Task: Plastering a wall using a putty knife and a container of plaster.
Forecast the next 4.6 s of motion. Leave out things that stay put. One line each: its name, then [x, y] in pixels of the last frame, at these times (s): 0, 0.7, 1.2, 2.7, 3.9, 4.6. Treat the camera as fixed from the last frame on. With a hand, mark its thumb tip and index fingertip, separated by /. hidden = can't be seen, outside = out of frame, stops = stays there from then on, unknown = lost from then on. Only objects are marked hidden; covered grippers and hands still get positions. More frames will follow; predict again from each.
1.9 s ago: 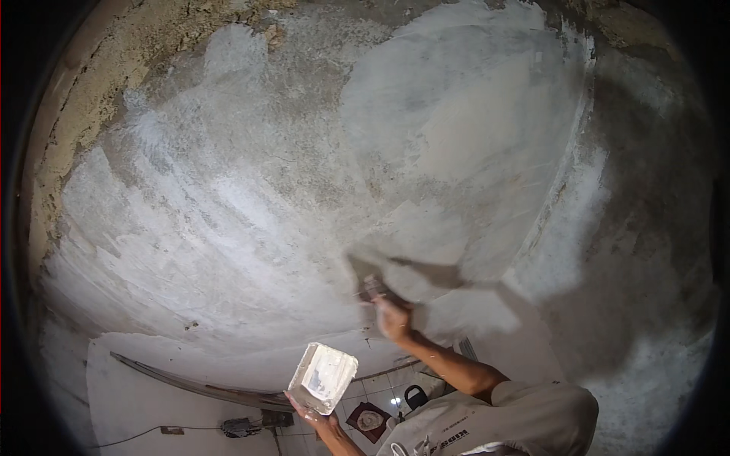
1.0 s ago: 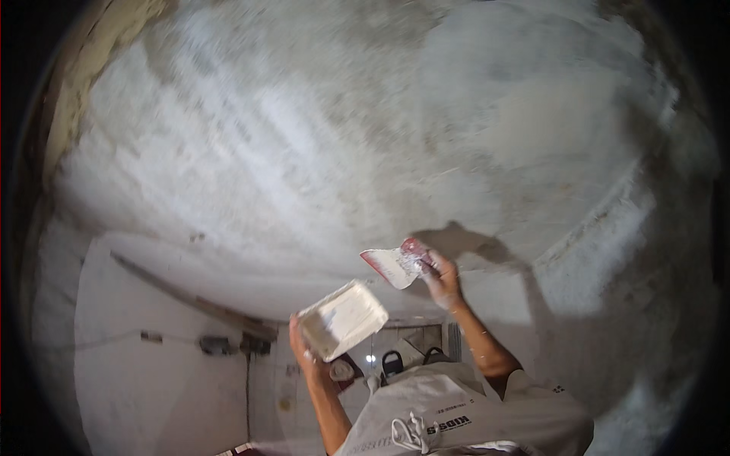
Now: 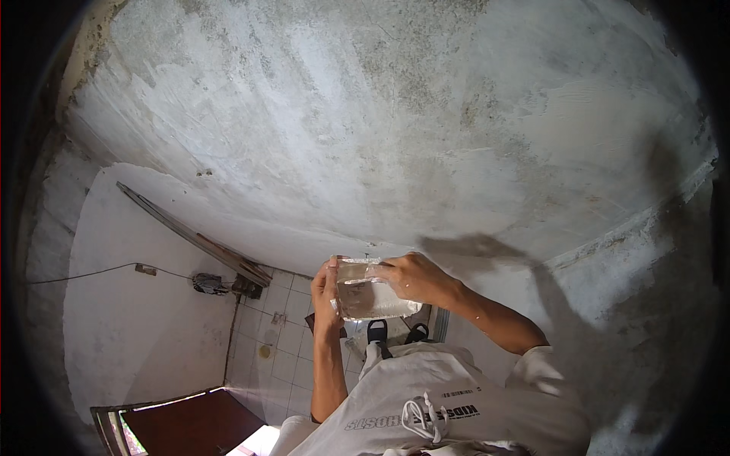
white rectangular plaster container: [375, 291] [366, 285] [361, 283] [324, 273] [320, 273] [318, 274]
red putty knife: [365, 272] [378, 300] [382, 301] [474, 152] [532, 149] [506, 176]
left hand: [333, 261]/[348, 262] [323, 263]/[338, 265] [319, 266]/[332, 268] [282, 269]/[288, 261] [276, 269]/[285, 261] [273, 268]/[284, 263]
right hand: [390, 281]/[372, 272] [395, 297]/[378, 285] [398, 303]/[386, 286] [457, 186]/[474, 157] [493, 172]/[515, 154] [470, 196]/[490, 175]

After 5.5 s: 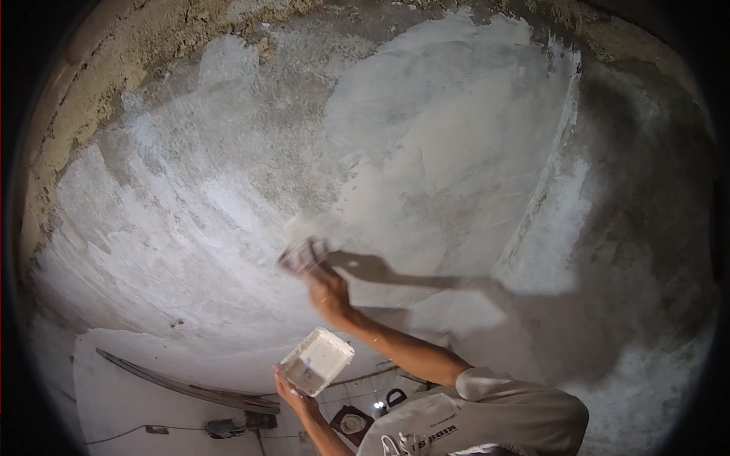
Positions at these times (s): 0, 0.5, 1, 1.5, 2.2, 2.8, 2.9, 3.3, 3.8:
white rectangular plaster container: [317, 361] [325, 354] [320, 354] [323, 349] [321, 356] [333, 341] [334, 343] [340, 348] [318, 348]
red putty knife: [305, 247] [340, 198] [363, 174] [345, 199] [316, 251] [344, 357] [352, 362] [360, 368] [363, 317]
left hand: [276, 372]/[285, 365] [279, 365]/[285, 353] [275, 368]/[281, 355] [274, 363]/[280, 350] [276, 370]/[289, 360] [289, 357]/[302, 352] [289, 357]/[302, 353] [294, 362]/[306, 358] [279, 364]/[287, 353]
right hand: [319, 276]/[302, 255] [342, 236]/[331, 208] [359, 215]/[356, 184] [344, 244]/[338, 217] [340, 260]/[331, 245] [368, 358]/[350, 359] [374, 368]/[354, 370] [389, 370]/[369, 374] [381, 315]/[372, 300]

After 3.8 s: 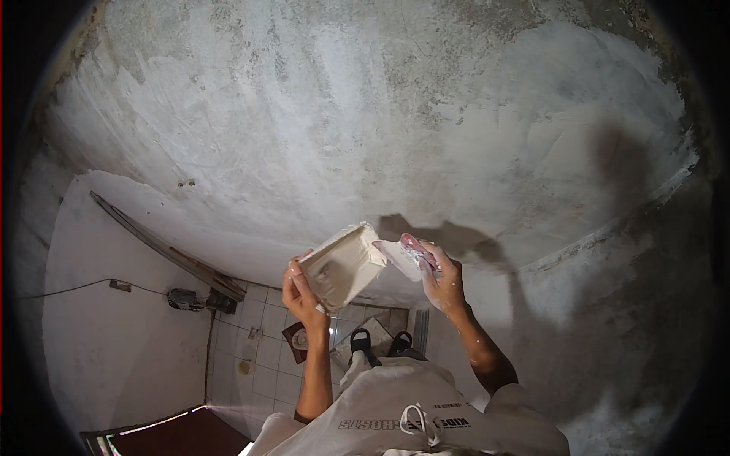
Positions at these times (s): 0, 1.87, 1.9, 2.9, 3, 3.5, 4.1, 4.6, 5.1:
white rectangular plaster container: [341, 268] [350, 271] [351, 271] [357, 282] [359, 282] [365, 282] [374, 279] [341, 269] [325, 273]
red putty knife: [404, 256] [388, 279] [387, 283] [385, 297] [385, 297] [385, 301] [396, 305] [454, 220] [443, 109]
left hand: [291, 269]/[302, 259] [326, 276]/[329, 266] [324, 276]/[327, 267] [331, 278]/[333, 268] [331, 278]/[334, 269] [335, 279]/[338, 269] [345, 280]/[350, 270] [302, 277]/[309, 262] [282, 284]/[289, 269]
right hand: [422, 262]/[423, 243] [396, 274]/[389, 248] [395, 276]/[388, 250] [388, 288]/[379, 263] [389, 289]/[379, 264] [386, 292]/[378, 270] [402, 294]/[392, 275] [484, 236]/[482, 208] [448, 147]/[448, 121]

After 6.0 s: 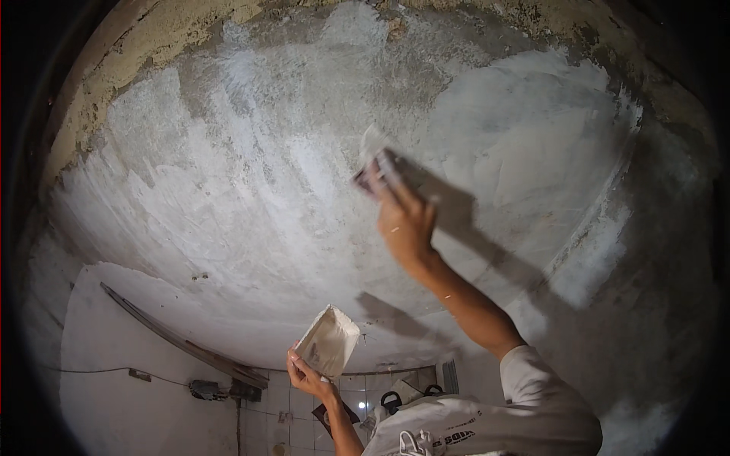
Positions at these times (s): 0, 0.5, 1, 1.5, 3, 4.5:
white rectangular plaster container: [327, 343] [325, 344] [319, 346] [316, 343] [320, 326] [309, 329]
red putty knife: [376, 163] [362, 137] [328, 187] [305, 186] [354, 68] [312, 165]
left hand: [291, 357]/[296, 346] [290, 358]/[294, 346] [284, 362]/[288, 349] [281, 360]/[282, 348] [278, 356]/[283, 340] [273, 358]/[281, 338]
right hand: [388, 197]/[375, 164] [376, 175]/[362, 137] [348, 216]/[330, 184] [322, 203]/[306, 172] [352, 105]/[339, 65] [307, 194]/[296, 164]

